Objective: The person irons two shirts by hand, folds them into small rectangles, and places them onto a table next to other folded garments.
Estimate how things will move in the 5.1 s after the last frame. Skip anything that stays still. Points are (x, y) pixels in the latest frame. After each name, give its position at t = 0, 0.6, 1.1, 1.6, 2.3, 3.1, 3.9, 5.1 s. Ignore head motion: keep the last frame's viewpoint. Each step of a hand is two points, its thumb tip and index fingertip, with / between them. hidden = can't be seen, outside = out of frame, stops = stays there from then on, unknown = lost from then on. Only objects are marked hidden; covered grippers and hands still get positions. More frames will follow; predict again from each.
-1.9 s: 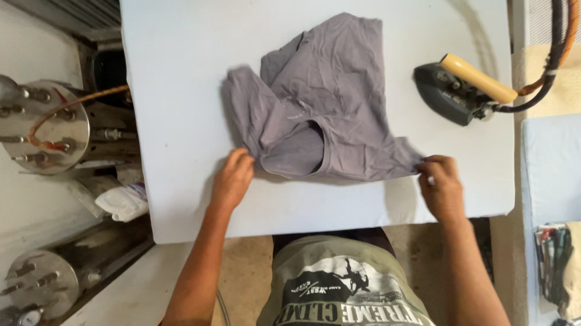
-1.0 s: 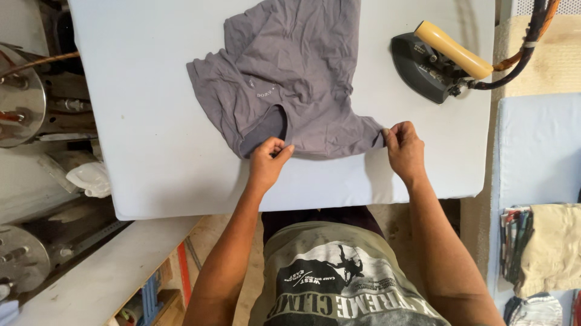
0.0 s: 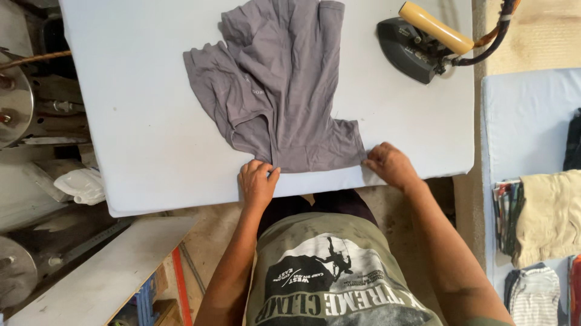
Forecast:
black iron with yellow handle: (420, 47) (420, 47) (420, 47) (420, 47) (420, 47) (420, 47) (385, 101) (364, 150)
left hand: (278, 170)/(271, 170) (283, 166)/(273, 160) (345, 147)/(348, 123) (342, 165)/(339, 137) (363, 168)/(362, 146) (286, 168)/(275, 172) (281, 171)/(274, 170) (257, 173)/(256, 172)
right hand: (365, 162)/(369, 158) (363, 119)/(370, 121) (368, 151)/(378, 152) (354, 119)/(362, 114) (371, 146)/(377, 117) (410, 76)/(417, 49) (383, 110)/(380, 80) (359, 153)/(356, 141)

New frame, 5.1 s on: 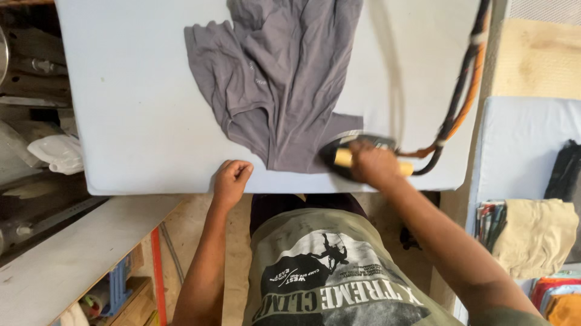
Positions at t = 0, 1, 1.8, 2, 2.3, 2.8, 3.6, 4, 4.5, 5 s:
gray-purple printed T-shirt: (280, 83) (283, 87) (242, 156) (217, 166) (207, 155) (266, 146) (259, 137) (254, 138) (260, 130) (267, 122)
black iron with yellow handle: (361, 158) (427, 65) stops
left hand: (251, 168)/(249, 167) (288, 162)/(283, 157) (148, 196)/(146, 189) (105, 194)/(105, 185) (88, 140)/(89, 128) (270, 120)/(267, 104) (311, 98)/(297, 107) (288, 134)/(286, 137) (298, 92)/(286, 107) (300, 65)/(288, 58)
right hand: (357, 161)/(355, 149) (349, 94)/(354, 69) (248, 95)/(266, 76) (257, 111)/(273, 110) (336, 128)/(342, 142) (379, 126)/(382, 130) (375, 135)/(382, 119) (365, 158)/(367, 140) (377, 126)/(375, 126) (379, 99)/(386, 109)

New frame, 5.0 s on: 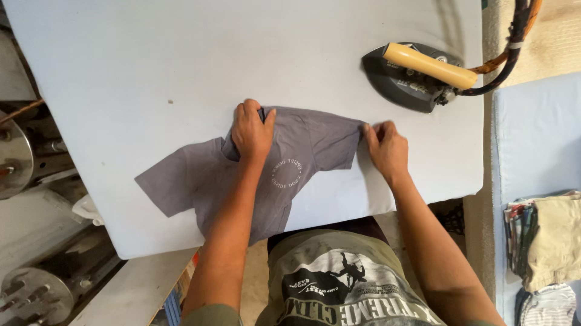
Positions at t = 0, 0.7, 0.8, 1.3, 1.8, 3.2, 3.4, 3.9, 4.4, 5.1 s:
gray-purple printed T-shirt: (254, 177) (254, 179) (255, 178) (253, 180) (245, 184) (249, 182) (247, 184) (231, 188) (234, 156) (233, 146)
black iron with yellow handle: (413, 76) (412, 75) (412, 76) (384, 124) (313, 124) (368, 98) (402, 72) (411, 69) stops
left hand: (275, 111)/(261, 108) (375, 161)/(384, 133) (368, 167)/(373, 138) (278, 110)/(265, 102) (268, 100)/(258, 99) (235, 178)/(226, 173) (199, 166)/(184, 153) (167, 157)/(162, 154) (48, 138)/(35, 132) (211, 222)/(210, 233)
right hand: (365, 127)/(376, 133) (420, 93)/(446, 66) (405, 81)/(426, 55) (375, 139)/(380, 113) (296, 122)/(298, 108) (351, 92)/(374, 81) (379, 64)/(416, 45) (312, 147)/(316, 138) (411, 285)/(425, 271) (328, 140)/(340, 123)

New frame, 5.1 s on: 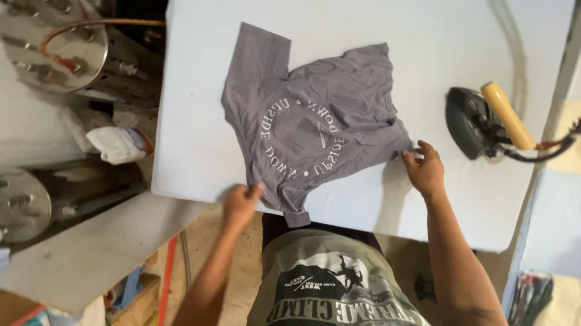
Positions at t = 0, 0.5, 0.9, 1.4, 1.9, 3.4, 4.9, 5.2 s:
gray-purple printed T-shirt: (313, 127) (344, 135) (332, 159) (377, 55) (370, 124) (340, 149) (344, 143) (344, 149)
left hand: (262, 187)/(252, 199) (247, 182)/(251, 178) (246, 175)/(244, 186) (249, 108)/(243, 112) (239, 71)/(245, 73) (281, 86)/(273, 79) (264, 201)/(247, 198) (344, 180)/(347, 167)
right hand: (402, 153)/(417, 143) (465, 165)/(478, 160) (405, 219)/(412, 206) (494, 150)/(491, 151) (547, 111)/(542, 110) (424, 91)/(428, 84) (418, 219)/(426, 213) (423, 216)/(432, 207)

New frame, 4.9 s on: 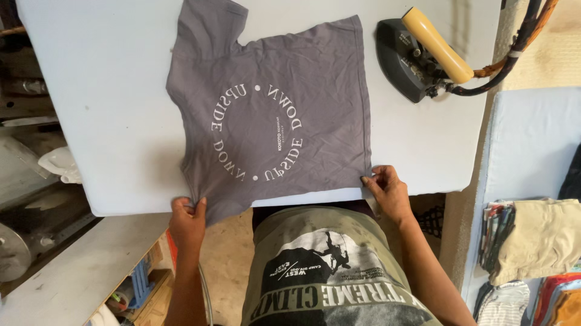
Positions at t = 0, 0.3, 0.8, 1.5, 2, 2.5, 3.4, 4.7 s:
gray-purple printed T-shirt: (272, 118) (271, 125) (267, 125) (267, 130) (253, 131) (242, 143) (265, 126) (269, 122)
black iron with yellow handle: (418, 58) (418, 58) (410, 55) (389, 89) (223, 94) (205, 94) (357, 162) (356, 57)
left hand: (204, 201)/(188, 202) (278, 160)/(279, 144) (379, 202)/(393, 176) (182, 82)/(165, 80) (169, 86)/(166, 93) (184, 184)/(186, 194) (181, 187)/(182, 197) (185, 51)/(162, 48)
right hand: (366, 180)/(374, 172) (368, 178)/(377, 165) (427, 70)/(446, 48) (359, 83)/(381, 71) (175, 93)/(188, 78) (159, 91)/(168, 74) (353, 143)/(373, 144) (347, 52)/(351, 30)

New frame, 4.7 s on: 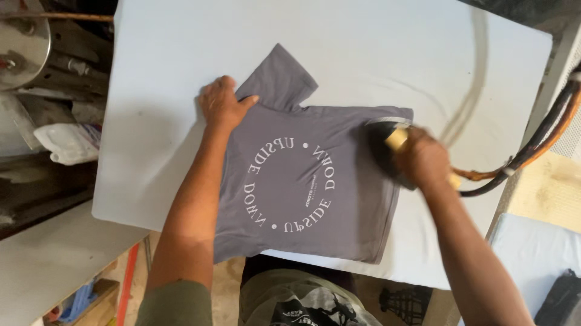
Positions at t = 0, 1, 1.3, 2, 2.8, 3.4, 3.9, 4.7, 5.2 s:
gray-purple printed T-shirt: (304, 181) (283, 178) (292, 179) (294, 182) (303, 180) (307, 179) (306, 181) (308, 157) (305, 160)
black iron with yellow handle: (401, 152) (334, 169) (296, 224) (343, 174) (388, 231) (484, 195) (472, 181) stops
left hand: (252, 98)/(232, 89) (209, 224)/(200, 230) (220, 188)/(208, 191) (221, 166)/(213, 170) (220, 168)/(214, 175) (223, 246)/(210, 246) (220, 269)/(214, 275) (217, 196)/(205, 193) (214, 210)/(208, 206)
right hand: (397, 147)/(406, 131) (313, 163)/(330, 153) (283, 234)/(286, 213) (330, 160)/(350, 156) (396, 225)/(411, 225) (492, 185)/(515, 190) (380, 267)/(379, 260) (389, 192)/(395, 180) (399, 190)/(405, 177)

